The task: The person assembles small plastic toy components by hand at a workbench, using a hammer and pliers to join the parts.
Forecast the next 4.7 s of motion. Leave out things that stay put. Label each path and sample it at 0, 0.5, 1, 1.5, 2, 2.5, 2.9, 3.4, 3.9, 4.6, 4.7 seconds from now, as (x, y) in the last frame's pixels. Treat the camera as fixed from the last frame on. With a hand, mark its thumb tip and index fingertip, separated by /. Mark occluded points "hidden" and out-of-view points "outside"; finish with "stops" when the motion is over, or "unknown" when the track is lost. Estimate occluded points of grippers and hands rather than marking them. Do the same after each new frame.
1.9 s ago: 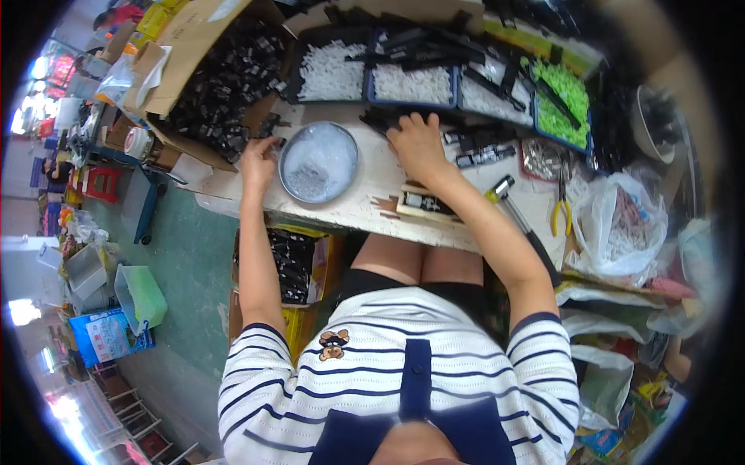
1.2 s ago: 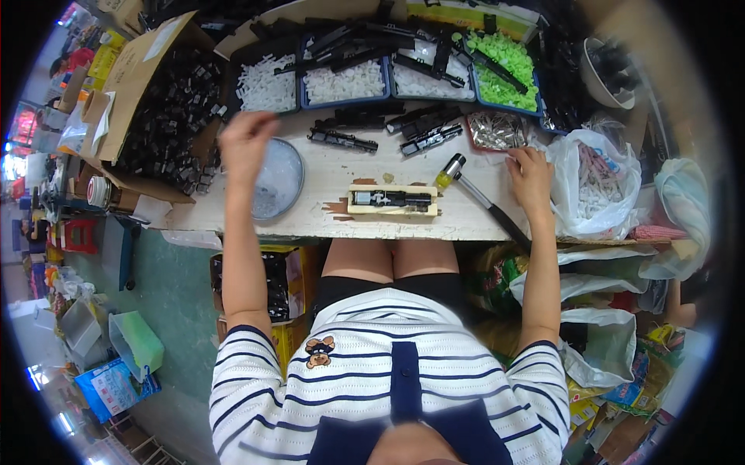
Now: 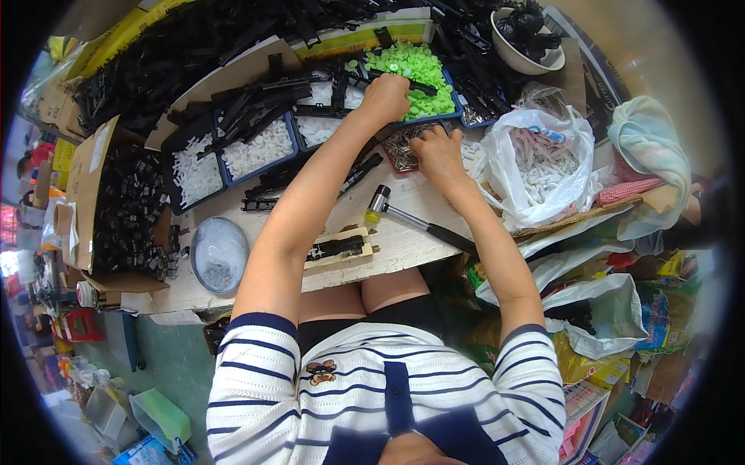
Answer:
small green plastic piece: hidden (389, 114) (350, 220) (327, 263) (319, 258) (319, 245) (321, 249) stops
left hand: (399, 98)/(401, 97) (395, 98)/(399, 95) (351, 222)/(359, 211) (332, 264)/(337, 256) (324, 260)/(328, 251) (319, 246)/(322, 240) (326, 256)/(322, 250) (326, 255)/(323, 249) (334, 253)/(332, 242) (212, 173)/(204, 165) (213, 171)/(205, 164)
right hand: (421, 152)/(416, 149) (421, 144)/(421, 140) (374, 208)/(377, 207) (340, 250)/(343, 248) (332, 254)/(330, 248) (338, 249)/(335, 243) (341, 249)/(338, 245) (344, 241)/(343, 238) (531, 163)/(530, 156) (541, 173)/(542, 169) (541, 174)/(541, 169)

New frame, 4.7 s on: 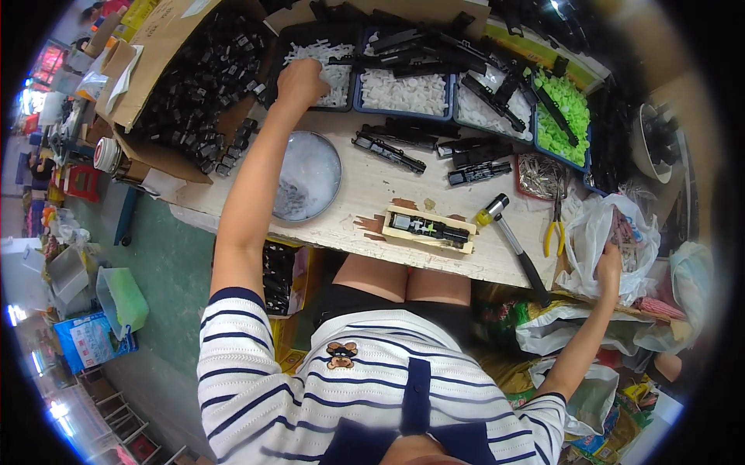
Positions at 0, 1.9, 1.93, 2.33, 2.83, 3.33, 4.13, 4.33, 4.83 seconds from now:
white plastic tube: hidden (517, 219) (513, 219) (492, 222) (417, 230) (437, 229) (463, 235) (458, 234) (452, 234)
thin white plastic plunger: hidden hidden hidden hidden (378, 216) (414, 224) (444, 228) (441, 227) (437, 228)
left hand: (323, 85)/(316, 74) (293, 210)/(295, 201) (298, 210)/(300, 202) (297, 208)/(299, 200) (368, 214)/(367, 207) (405, 223)/(407, 216) (421, 234)/(423, 211) (428, 233)/(429, 212) (428, 233)/(431, 211)
right hand: (601, 251)/(602, 247) (530, 227)/(529, 212) (523, 227)/(521, 213) (503, 227)/(500, 213) (424, 237)/(425, 222) (442, 239)/(444, 225) (466, 240)/(468, 237) (462, 238)/(466, 237) (457, 238)/(461, 236)

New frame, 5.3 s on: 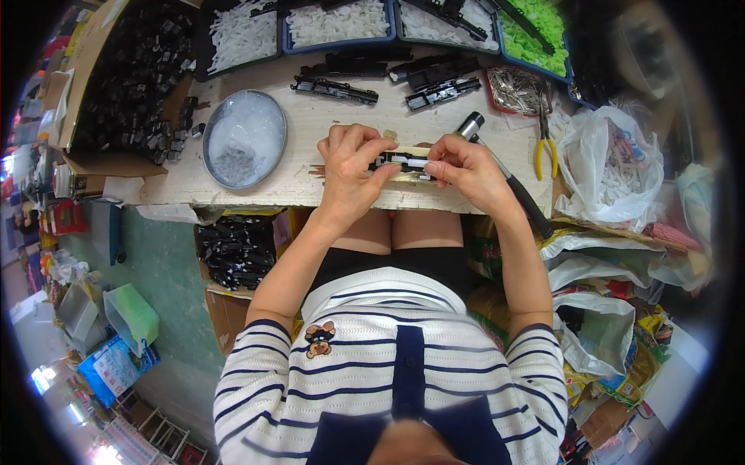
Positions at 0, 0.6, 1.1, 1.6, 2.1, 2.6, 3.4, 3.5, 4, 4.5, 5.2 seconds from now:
hammer with yellow tip and black grip: (508, 174) (508, 174) (508, 174) (508, 174) (508, 174) (508, 174) (508, 174) (508, 174) (508, 174) (500, 184) (486, 204)
black plastic housing cover: hidden hidden hidden hidden (415, 72) (431, 116) (381, 159) (378, 159) (389, 160) (405, 163) (397, 158)
left hand: (396, 170)/(394, 151) (392, 170)/(392, 170) (392, 169)/(392, 166) (389, 172)/(391, 171) (393, 172)/(391, 170) (394, 171)/(389, 163) (357, 176)/(346, 140) (358, 173)/(348, 137) (366, 174)/(371, 146) (347, 173)/(397, 163) (356, 169)/(395, 161)
right hand: (427, 167)/(432, 167) (426, 165)/(442, 159) (428, 163)/(446, 159) (440, 79)/(431, 63) (420, 78)/(415, 72) (446, 124)/(437, 108) (376, 174)/(375, 146) (381, 171)/(373, 143) (427, 161)/(430, 128) (486, 177)/(486, 158) (452, 188)/(465, 188)

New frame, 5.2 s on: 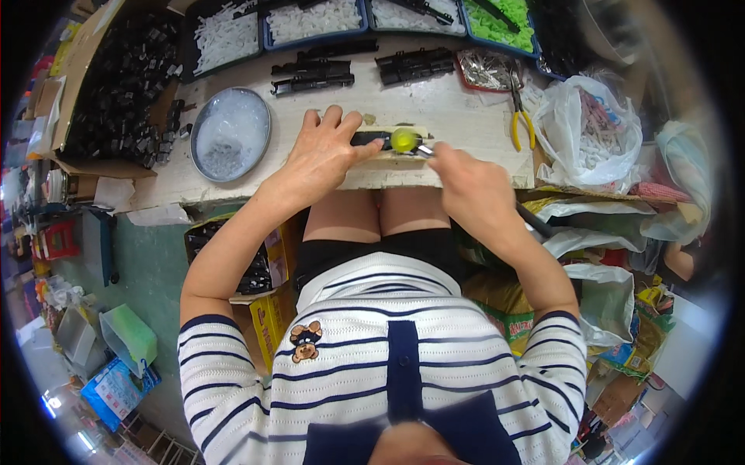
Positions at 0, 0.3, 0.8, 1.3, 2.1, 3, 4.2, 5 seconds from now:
hammer with yellow tip and black grip: (466, 174) (464, 169) (431, 140) (412, 150) (478, 145) stops
yellow-handled pliers: (519, 116) (519, 116) (519, 116) (519, 116) (515, 117) (396, 172) (519, 131) (527, 134)
black plastic housing half: (387, 143) (387, 143) (387, 143) (387, 143) (351, 115) (332, 167) hidden hidden
black plastic housing cover: (387, 141) (387, 141) (387, 141) (387, 141) (341, 120) (337, 166) hidden hidden
left hand: (338, 157)/(375, 147) (338, 152)/(367, 125) (344, 160)/(351, 114) (330, 165)/(304, 121) (328, 95)/(334, 74) (354, 160)/(353, 146) (260, 288)/(259, 280) (173, 190)/(168, 184)
right hand: (431, 164)/(444, 164) (430, 160)/(438, 156) (400, 126)/(409, 127) (378, 136)/(385, 132) (504, 125)/(518, 122) (395, 189)/(404, 178) (513, 141)/(521, 133) (439, 102)/(433, 90)

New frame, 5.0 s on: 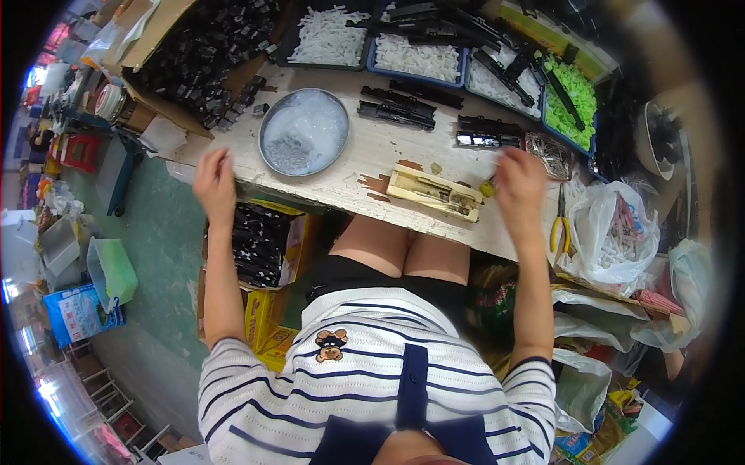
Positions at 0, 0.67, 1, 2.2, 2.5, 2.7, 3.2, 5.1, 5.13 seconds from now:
black plastic housing half: (396, 116) (429, 185) (437, 191) (436, 190) (441, 195) stops
small grey and black cap: (261, 109) (248, 123) (242, 130) (407, 180) stops
small white plastic piece: hidden hidden hidden hidden hidden hidden (423, 53) (423, 176) (423, 176)
left hand: (228, 158)/(225, 149) (255, 118)/(252, 107) (238, 122)/(239, 115) (404, 174)/(400, 168) (426, 98)/(415, 84) (435, 72)/(425, 53) (420, 52)/(423, 44) (417, 176)/(418, 161) (416, 175)/(417, 160)
right hand: (501, 172)/(501, 160) (439, 196)/(428, 181) (422, 209)/(412, 182) (438, 184)/(434, 177) (538, 166)/(539, 158) (541, 167)/(543, 162) (545, 166)/(545, 157) (436, 181)/(440, 179) (435, 183)/(438, 181)

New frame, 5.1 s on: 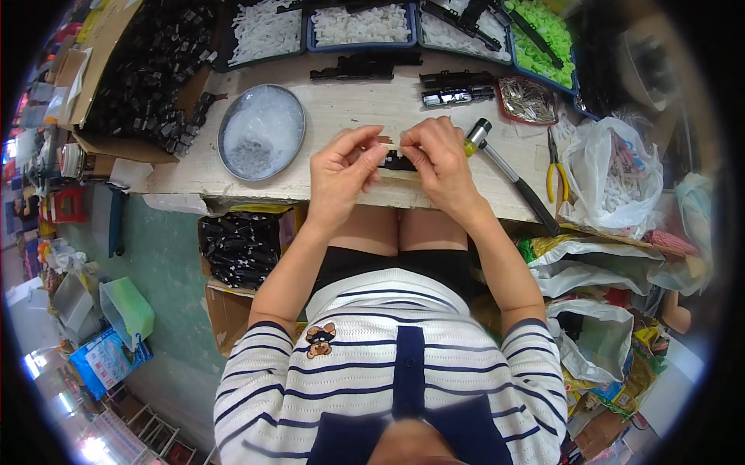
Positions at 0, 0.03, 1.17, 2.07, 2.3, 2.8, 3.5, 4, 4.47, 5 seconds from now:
small translucent plastic piece: hidden hidden hidden (452, 100) (428, 125) (406, 156) (415, 174) (405, 165) (402, 159) hidden
left hand: (382, 151)/(380, 133) (381, 150)/(379, 132) (455, 47)/(452, 38) (448, 101)/(447, 102) (425, 131)/(427, 124) (401, 160)/(404, 148) (405, 177)/(409, 171) (393, 167)/(403, 161) (393, 166)/(399, 150) (398, 170)/(399, 154)
right hand: (406, 150)/(409, 148) (406, 152)/(408, 150) (521, 111)/(520, 105) (469, 107)/(468, 101) (441, 133)/(442, 127) (432, 145)/(433, 142) (417, 157)/(416, 155) (413, 159)/(406, 154) (415, 167)/(415, 160) (422, 171)/(413, 160)

